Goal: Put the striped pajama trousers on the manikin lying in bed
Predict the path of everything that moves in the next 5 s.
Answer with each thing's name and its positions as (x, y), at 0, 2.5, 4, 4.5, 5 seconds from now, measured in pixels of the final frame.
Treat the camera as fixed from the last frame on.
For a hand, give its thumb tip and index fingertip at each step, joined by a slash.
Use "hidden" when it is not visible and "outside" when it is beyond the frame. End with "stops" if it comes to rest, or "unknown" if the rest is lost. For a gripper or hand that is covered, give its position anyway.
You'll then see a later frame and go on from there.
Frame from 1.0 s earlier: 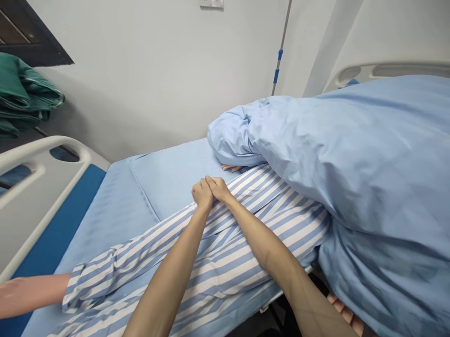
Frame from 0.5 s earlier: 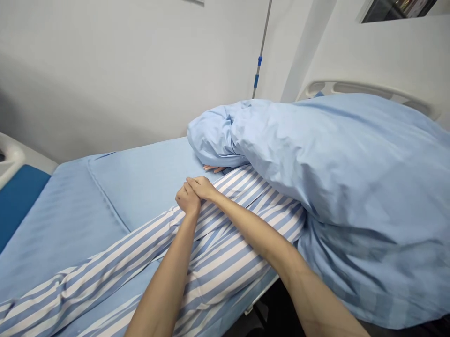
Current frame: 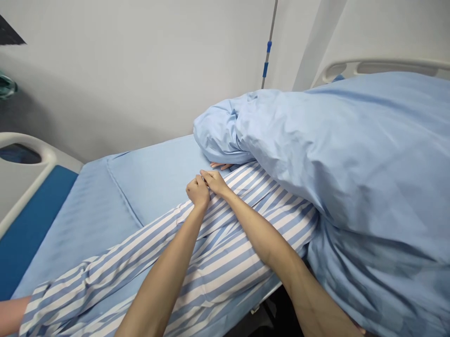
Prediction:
blue and white striped pajama trousers: (207, 242) (211, 245) (215, 245) (190, 256) (186, 259)
left hand: (197, 176)/(206, 184) (219, 163)/(224, 169) (84, 254)/(102, 256) (78, 256)/(99, 256) (58, 251)/(77, 263)
right hand: (199, 169)/(207, 181) (217, 158)/(217, 167) (189, 191)/(195, 197) (74, 251)/(87, 265) (76, 249)/(90, 262)

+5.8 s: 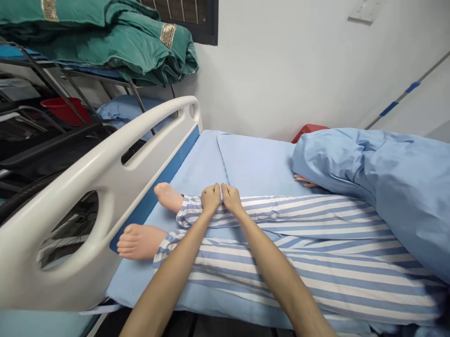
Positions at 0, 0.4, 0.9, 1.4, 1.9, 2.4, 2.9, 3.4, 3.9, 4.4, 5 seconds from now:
blue and white striped pajama trousers: (288, 239) (279, 241) (275, 240) (280, 240) (279, 242) (281, 239) (282, 241) (287, 239) (277, 237) stops
left hand: (217, 183)/(220, 195) (221, 182)/(224, 193) (223, 183)/(225, 194) (228, 181)/(231, 192) (230, 182)/(230, 194) (238, 180)/(239, 190) (241, 181)/(243, 193) (246, 179)/(246, 189) (250, 181)/(254, 192) (258, 179)/(258, 190) (263, 182)/(266, 195)
right hand: (222, 183)/(223, 196) (225, 181)/(223, 194) (227, 183)/(227, 196) (232, 181)/(231, 193) (237, 183)/(238, 195) (244, 181)/(244, 193) (244, 181)/(242, 192) (253, 180)/(252, 192) (254, 179)/(251, 190) (268, 178)/(265, 190) (272, 176)/(272, 190)

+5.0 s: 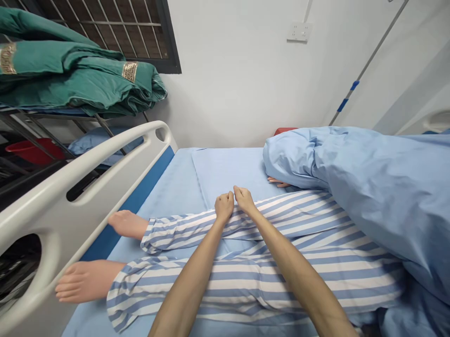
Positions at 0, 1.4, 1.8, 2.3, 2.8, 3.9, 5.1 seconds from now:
blue and white striped pajama trousers: (250, 245) (252, 244) (257, 245) (251, 242) (257, 242) stops
left hand: (230, 192)/(233, 203) (244, 190)/(246, 201) (251, 182)/(255, 190) (257, 186)/(261, 197) (266, 178)/(271, 187) (279, 176)/(286, 184) (288, 179)/(293, 188)
right hand: (234, 184)/(237, 198) (254, 185)/(257, 197) (261, 182)/(259, 194) (262, 180)/(263, 192) (275, 179)/(273, 190) (286, 177)/(281, 187) unknown

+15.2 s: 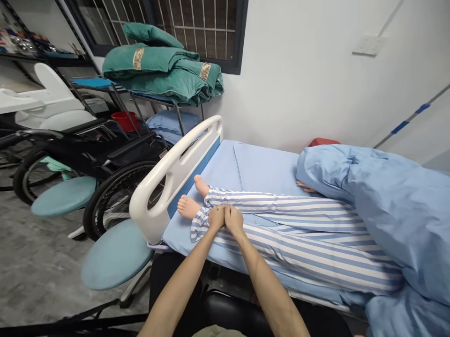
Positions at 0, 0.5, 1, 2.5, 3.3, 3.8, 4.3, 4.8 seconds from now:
blue and white striped pajama trousers: (281, 228) (277, 226) (272, 225) (277, 227) (273, 226) (273, 224) (273, 220) (277, 219)
left hand: (226, 207)/(226, 210) (228, 200)/(227, 211) (229, 207)/(230, 216) (247, 206)/(244, 217) (248, 211)/(247, 221) (257, 210)/(255, 220) (260, 213)/(257, 223) (269, 216)/(266, 226)
right hand: (228, 206)/(225, 212) (232, 206)/(226, 215) (234, 205)/(228, 213) (248, 208)/(241, 215) (252, 212)/(246, 218) (260, 210)/(252, 217) (264, 215)/(259, 220) (273, 215)/(266, 222)

